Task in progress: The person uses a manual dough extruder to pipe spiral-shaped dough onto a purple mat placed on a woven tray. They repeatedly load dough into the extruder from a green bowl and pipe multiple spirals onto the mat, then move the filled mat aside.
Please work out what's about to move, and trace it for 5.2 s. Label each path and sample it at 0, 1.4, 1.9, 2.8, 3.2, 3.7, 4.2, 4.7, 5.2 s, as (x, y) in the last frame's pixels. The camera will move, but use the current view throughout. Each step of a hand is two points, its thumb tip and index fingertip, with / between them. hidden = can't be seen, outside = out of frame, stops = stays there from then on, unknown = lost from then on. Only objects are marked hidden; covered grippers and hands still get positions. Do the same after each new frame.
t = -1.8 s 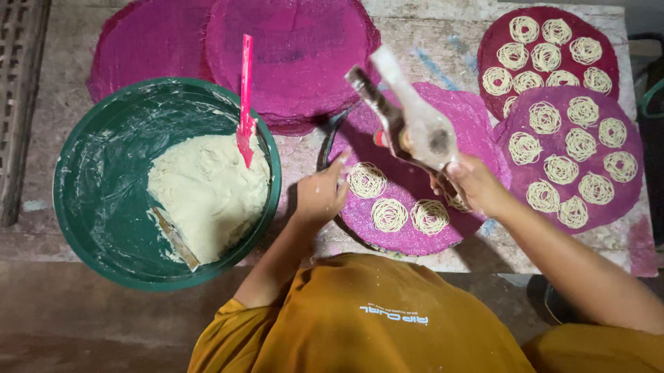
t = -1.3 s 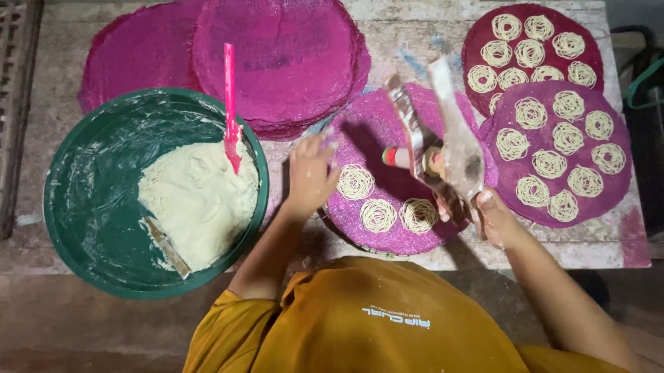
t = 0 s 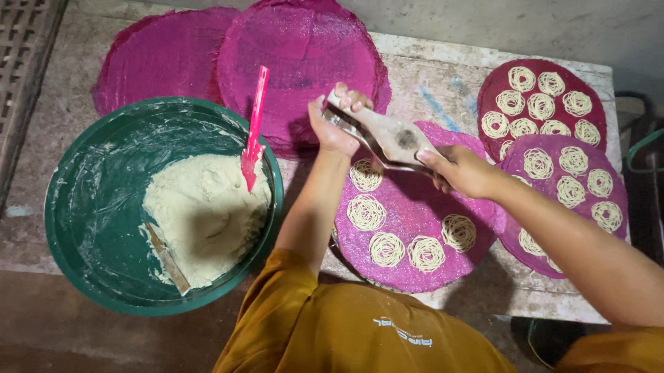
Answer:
wooden dough extruder: (396, 143) (435, 205) (437, 199) (471, 178) (471, 201) (479, 186) (487, 176) (490, 161) (484, 201)
left hand: (318, 89)/(337, 92) (358, 127)/(378, 148) (360, 121)/(379, 142) (397, 179)/(403, 177) (413, 122)/(441, 137) (417, 115)/(435, 138) (428, 107)/(446, 130) (451, 134)/(457, 153) (453, 227)/(479, 192)
right hand: (423, 154)/(433, 179) (465, 221)/(464, 247) (466, 213)/(465, 240) (495, 203)/(481, 216) (503, 214)/(493, 246) (502, 202)/(505, 219) (513, 194)/(512, 203) (513, 186)/(515, 186) (510, 225)/(470, 225)

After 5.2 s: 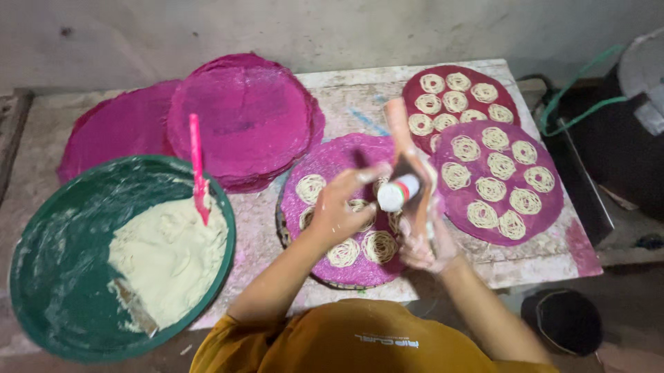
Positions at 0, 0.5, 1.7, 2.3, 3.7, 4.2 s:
wooden dough extruder: (412, 184) (310, 217) (166, 260) (176, 246) (167, 249) outside
left hand: (374, 205)/(381, 168) (289, 272)/(284, 245) (101, 349)/(82, 349) (145, 314)/(121, 304) (129, 332)/(74, 302) (138, 368)/(159, 352)
right hand: (441, 200)/(405, 207) (346, 233)/(339, 270) (242, 234)/(229, 294) (246, 234)/(238, 297) (209, 281)/(224, 281) outside/(172, 345)

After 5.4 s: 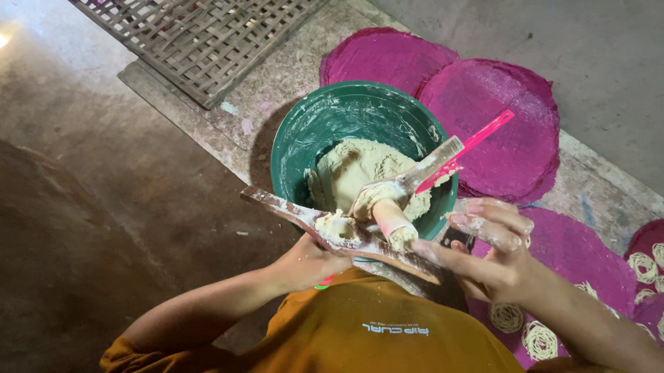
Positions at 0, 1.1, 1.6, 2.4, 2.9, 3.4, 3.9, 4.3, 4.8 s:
wooden dough extruder: (363, 223) (313, 179) (291, 165) (286, 165) (342, 188) (343, 187) (332, 178) (345, 182) (301, 133)
flat wooden dough scraper: (317, 192) (317, 192) (324, 210) (361, 215) (408, 209) (380, 211) (380, 200) (361, 195) (333, 183)
left hand: (352, 258)/(363, 240) (320, 205)/(319, 188) (309, 177)/(289, 157) (308, 173)/(283, 148) (346, 194)/(344, 161) (346, 206)/(346, 183) (338, 194)/(342, 165) (341, 192)/(340, 160) (312, 149)/(298, 118)
right hand: (444, 242)/(419, 252) (425, 201)/(406, 175) (332, 225)/(332, 220) (376, 232)/(361, 219) (444, 221)/(426, 215) (427, 226)/(418, 214) (430, 222)/(415, 205) (398, 211)/(390, 200) (371, 207)/(361, 181)

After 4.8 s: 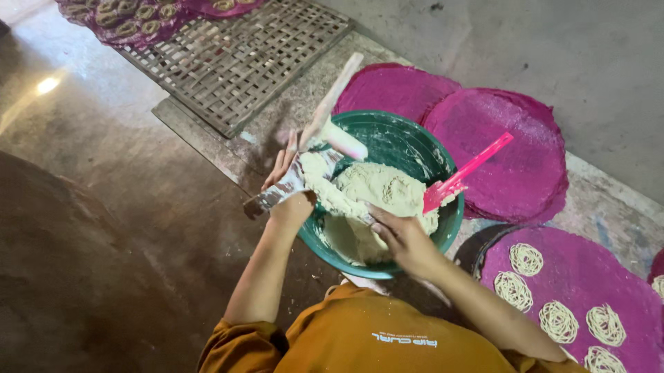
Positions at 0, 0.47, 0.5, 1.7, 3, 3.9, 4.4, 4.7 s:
wooden dough extruder: (314, 157) (299, 139) (295, 136) (609, 360) (597, 350) (574, 319) (575, 311) (561, 312)
round purple mesh mat: (576, 306) (576, 306) (576, 306) (576, 306) (557, 319) stops
round woven bamboo tray: (558, 304) (558, 304) (558, 304) (558, 304) (546, 326) stops
flat wooden dough scraper: (344, 203) (342, 201) (345, 201) (337, 224) stops
left hand: (324, 171)/(312, 144) (304, 153)/(290, 127) (302, 152)/(291, 129) outside/(589, 369) (490, 280)/(489, 255) (520, 228)/(532, 236) (529, 220)/(542, 228) (499, 245)/(514, 268)
right hand: (381, 226)/(371, 201) (373, 227)/(364, 208) (373, 228)/(364, 209) outside outside/(562, 372) (602, 364)/outside (600, 358)/outside (594, 357)/(564, 344)

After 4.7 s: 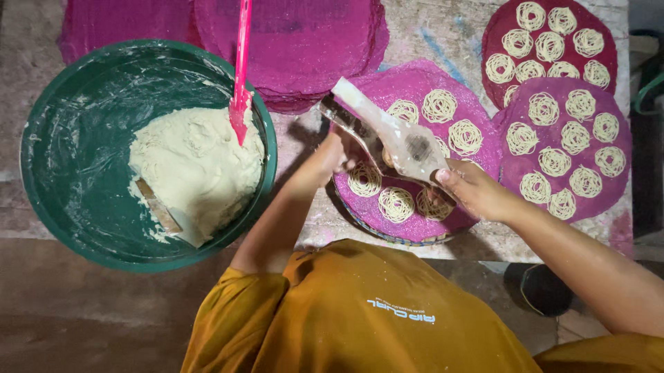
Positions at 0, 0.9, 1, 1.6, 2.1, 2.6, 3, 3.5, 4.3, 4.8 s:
wooden dough extruder: (409, 148) (436, 132) (427, 132) (430, 133) (439, 120) (451, 107) (386, 108) (373, 101) (386, 83) (393, 101)
left hand: (337, 115)/(364, 128) (351, 56)/(375, 71) (344, 54)/(366, 71) (349, 59)/(367, 74) (384, 87)/(405, 110) (375, 122)/(376, 91) (285, 50)/(315, 67) (280, 49)/(306, 65) (322, 79)/(342, 84) (309, 42)/(348, 41)
right hand: (440, 174)/(425, 172) (473, 152)/(460, 184) (463, 151)/(452, 180) (463, 150)/(458, 181) (467, 145)/(460, 158) (481, 137)/(460, 143) (420, 121)/(421, 143) (406, 113)/(409, 131) (418, 100)/(413, 107) (433, 102)/(431, 136)

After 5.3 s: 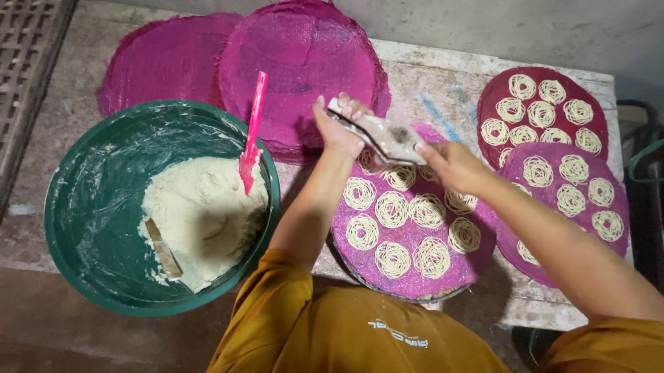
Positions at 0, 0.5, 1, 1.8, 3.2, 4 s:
wooden dough extruder: (392, 139) (397, 127) (410, 118) (450, 99) (426, 102) (426, 102)
round purple mesh mat: (413, 210) (413, 210) (413, 210) (404, 212) (385, 203) (390, 209)
left hand: (317, 87)/(339, 102) (323, 80)/(345, 94) (356, 99)/(371, 123) (327, 191)/(326, 180) (317, 168)/(314, 163) (321, 164)/(315, 163)
right hand: (419, 148)/(425, 165) (424, 137)/(432, 158) (435, 131)/(430, 149) (454, 121)/(474, 110) (467, 219)/(478, 214) (460, 219)/(466, 217)

